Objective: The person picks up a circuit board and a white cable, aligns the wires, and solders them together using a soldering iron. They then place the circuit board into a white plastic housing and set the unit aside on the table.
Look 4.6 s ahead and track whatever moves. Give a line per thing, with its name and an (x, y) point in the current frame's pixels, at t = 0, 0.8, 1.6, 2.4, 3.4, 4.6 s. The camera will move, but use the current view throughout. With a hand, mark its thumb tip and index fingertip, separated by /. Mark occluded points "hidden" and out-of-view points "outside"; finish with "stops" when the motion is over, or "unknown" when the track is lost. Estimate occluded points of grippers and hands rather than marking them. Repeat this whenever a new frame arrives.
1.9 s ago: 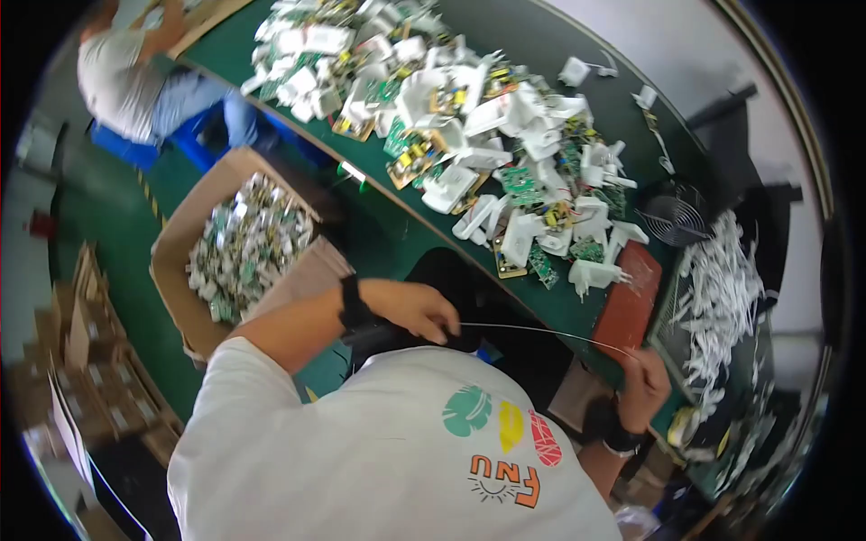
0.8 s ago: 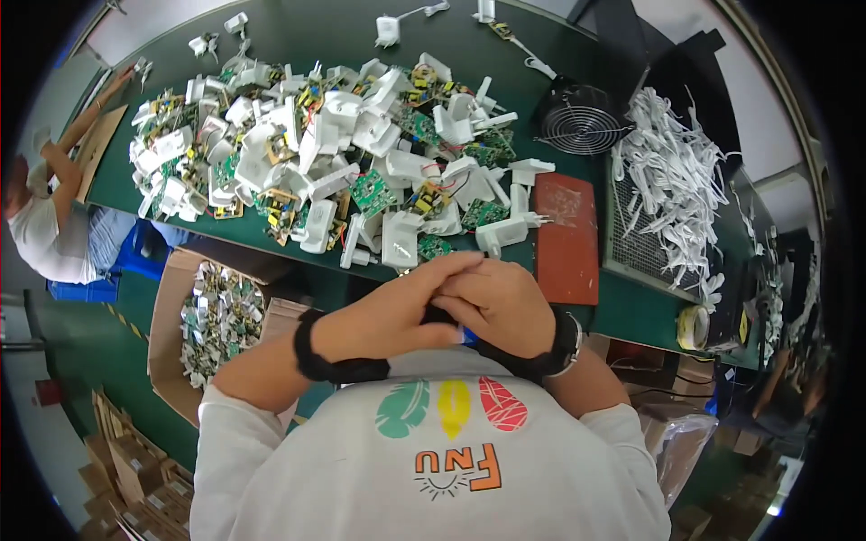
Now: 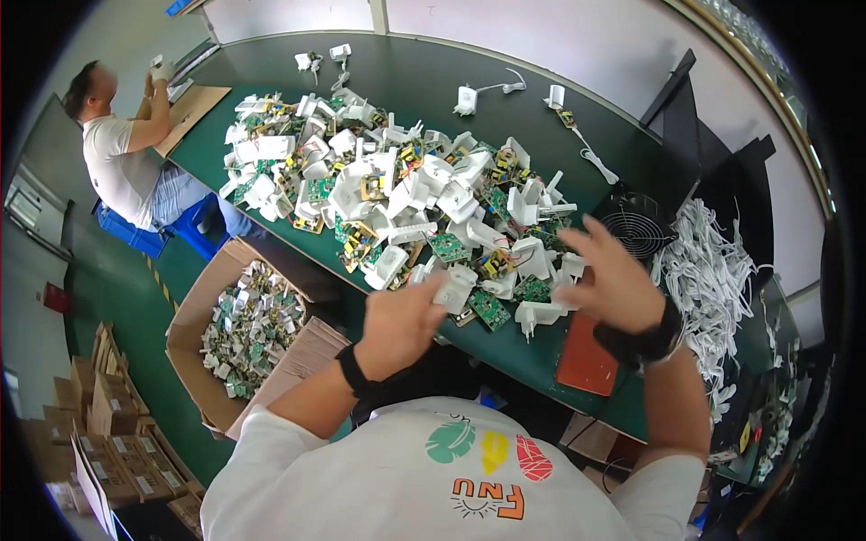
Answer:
solder wire: hidden hidden (514, 375) (507, 321) (523, 376) hidden
pile of charger housings and boards: (392, 189) (374, 187) (443, 221) stops
red rubber mat: (589, 345) (589, 345) (589, 345) (600, 327) (608, 329) (608, 329)
green circuit board: hidden hidden hidden hidden (603, 321) (549, 352)
white plastic housing: hidden hidden hidden hidden (571, 351) (491, 332)
bundled white cable: hidden hidden hidden hidden (669, 309) (630, 356)
left hand: (441, 313)/(445, 278) (412, 236)/(411, 203) (508, 354)/(536, 322) (507, 305)/(535, 283) (539, 340)/(548, 337) (524, 363)/(541, 354)
right hand: (561, 301)/(564, 220) (456, 159)/(464, 143) (589, 396)/(607, 351) (553, 374)/(583, 352) (657, 335)/(656, 322) (588, 355)/(590, 353)

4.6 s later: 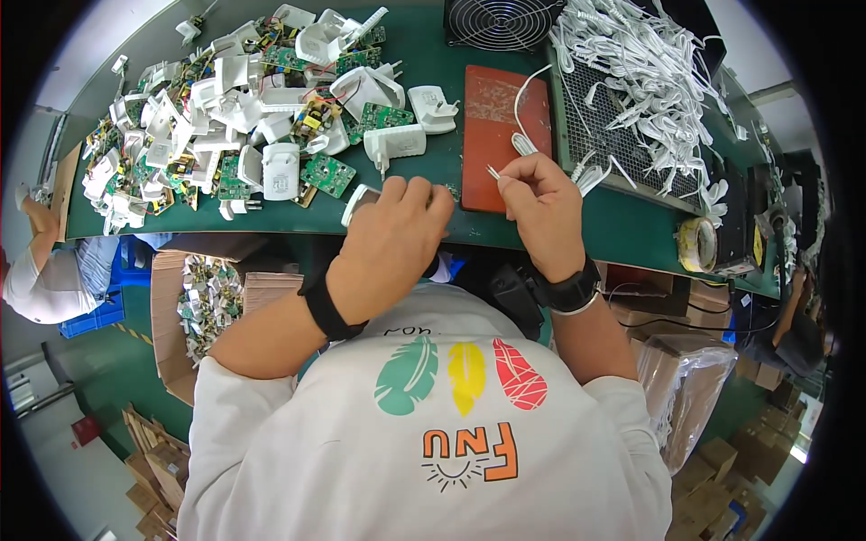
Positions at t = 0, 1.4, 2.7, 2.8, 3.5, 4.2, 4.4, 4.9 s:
green circuit board: (447, 196) (463, 168) (447, 186) (447, 186) (449, 198) (457, 200) (451, 207) (454, 198)
white plastic housing: (360, 206) (426, 214) (394, 190) (394, 190) (367, 187) stops
bundled white cable: (562, 165) (529, 149) (545, 181) (545, 183) (538, 177) stops
left hand: (422, 223)/(435, 204) (443, 178)/(440, 165) (372, 207)/(382, 161) (369, 206)/(380, 161) (436, 202)/(433, 188) (451, 190)/(446, 182) (448, 194)/(441, 184) (442, 189)/(437, 183)
right hand: (501, 181)/(501, 177) (495, 182)/(491, 152) (460, 221)/(467, 178) (460, 221)/(467, 179) (558, 219)/(580, 160) (787, 249)/(770, 227) (787, 262)/(770, 240) (672, 231)/(675, 221)

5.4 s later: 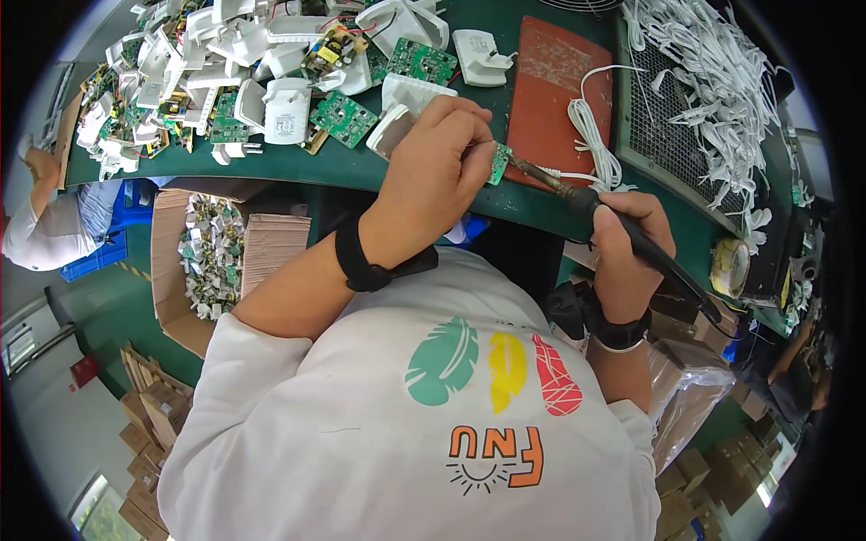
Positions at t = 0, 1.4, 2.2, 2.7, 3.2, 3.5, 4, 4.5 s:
soldering iron: (616, 223) (621, 223) (625, 228) (627, 232) (609, 230) (701, 237) (752, 195) (684, 105)
green circuit board: (497, 162) (497, 165) (497, 166) (499, 163) (492, 166) (498, 166) (419, 77) outside
white plastic housing: (390, 133) (390, 133) (390, 133) (390, 133) (390, 133) (399, 125) (396, 143) outside
bundled white cable: (597, 149) (597, 149) (597, 149) (597, 149) (597, 149) (607, 164) (510, 106) outside
left hand: (486, 149)/(484, 141) (493, 150)/(489, 139) (495, 151)/(490, 143) (493, 153)/(488, 145) (491, 151)/(485, 144) (508, 153)/(501, 139) (513, 35)/(500, 20) outside

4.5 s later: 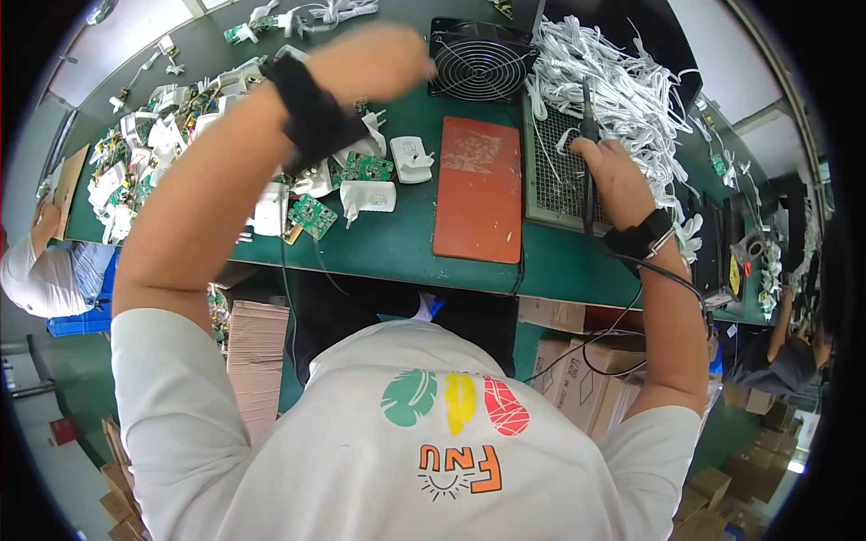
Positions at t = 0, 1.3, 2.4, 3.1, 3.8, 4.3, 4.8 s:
solder wire: hidden hidden hidden hidden hidden (413, 268) (450, 221)
soldering iron: (590, 156) (715, 154) (684, 196) (613, 30) (699, 166) (542, 231) (503, 233)
green circuit board: (294, 23) (294, 23) outside (485, 127) (362, 89) hidden hidden
white plastic housing: (280, 22) (280, 22) outside (466, 171) (317, 196) hidden hidden
bundled white cable: (341, 11) (341, 11) outside (529, 16) (542, 76) hidden hidden
green circuit board: (365, 168) (365, 168) (365, 168) (365, 168) (365, 168) (365, 168) (454, 186)
white plastic housing: (411, 158) (411, 158) (411, 158) (411, 158) (411, 158) (411, 158) (382, 179)
bundled white cable: hidden hidden hidden hidden hidden (512, 214) (545, 234)
right hand: (598, 170)/(578, 149) (685, 123)/(714, 102) (645, 175)/(674, 139) (540, 8)/outside (679, 143)/(684, 105) (544, 238)/(527, 197) (481, 238)/(488, 201)

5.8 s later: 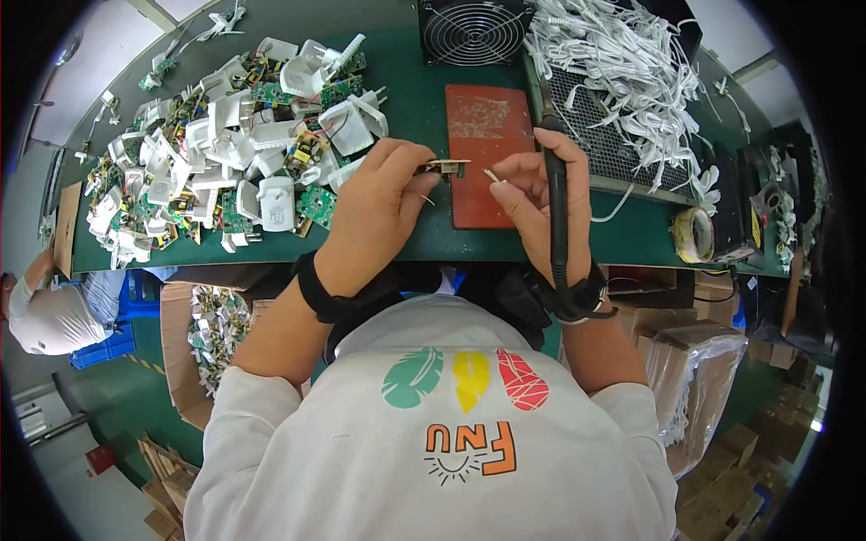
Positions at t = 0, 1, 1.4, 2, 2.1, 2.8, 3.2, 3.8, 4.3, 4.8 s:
solder wire: (428, 200) (451, 206) hidden hidden hidden (446, 198) hidden hidden hidden hidden
soldering iron: (555, 176) (559, 184) (505, 201) (484, 203) (483, 206) (551, 252) stops
green circuit board: (447, 166) (479, 180) (438, 203) (437, 206) (449, 220) (452, 209) stops
bundled white cable: (595, 216) (601, 203) (556, 194) (549, 199) stops
left hand: (428, 184)/(432, 162) (453, 197)/(458, 178) (425, 240)/(426, 234) (428, 243)/(433, 228) (442, 224)/(444, 215) (439, 207)/(438, 201) (440, 206)/(440, 204) (440, 200)/(438, 196) (449, 202)/(447, 193) (443, 204)/(444, 192)
right hand: (499, 186)/(531, 134) (504, 183)/(532, 129) (474, 212)/(482, 163) (453, 233)/(460, 177) (453, 232)/(461, 175) (532, 249)/(535, 228) stops

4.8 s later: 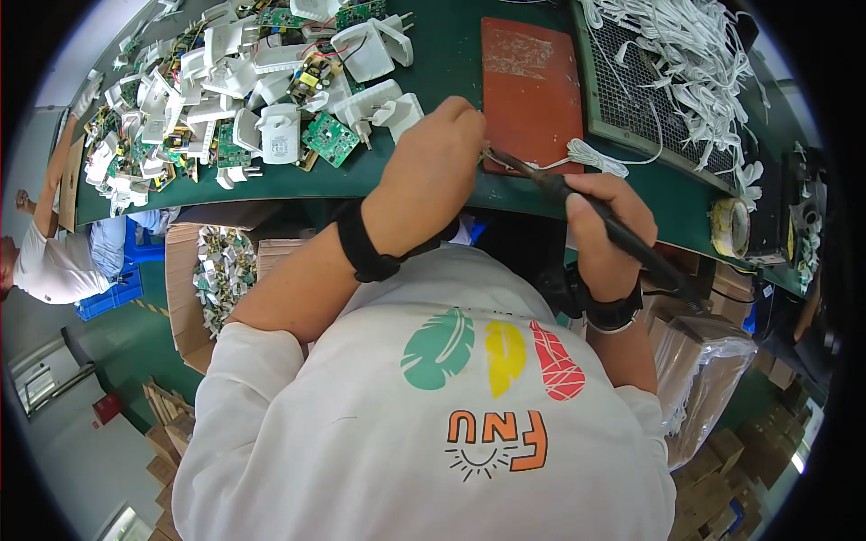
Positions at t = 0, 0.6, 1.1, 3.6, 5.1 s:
soldering iron: (595, 212) (767, 204) (647, 79) (627, 138) (522, 148)
green circuit board: (483, 151) (410, 19) outside hidden hidden
bundled white cable: (595, 158) (590, 109) hidden hidden hidden
green circuit board: hidden hidden hidden (525, 111) (472, 146)
white plastic housing: hidden hidden hidden (483, 156) (389, 114)
bundled white cable: hidden hidden hidden (572, 125) (592, 161)
left hand: (471, 146)/(474, 133) (495, 75)/(482, 64) outside (508, 128)/(509, 108) (464, 143)/(458, 137)
right hand: (571, 204)/(572, 183) (754, 156)/(762, 133) (655, 86)/(634, 61) (566, 127)/(616, 86) (484, 173)/(504, 110)

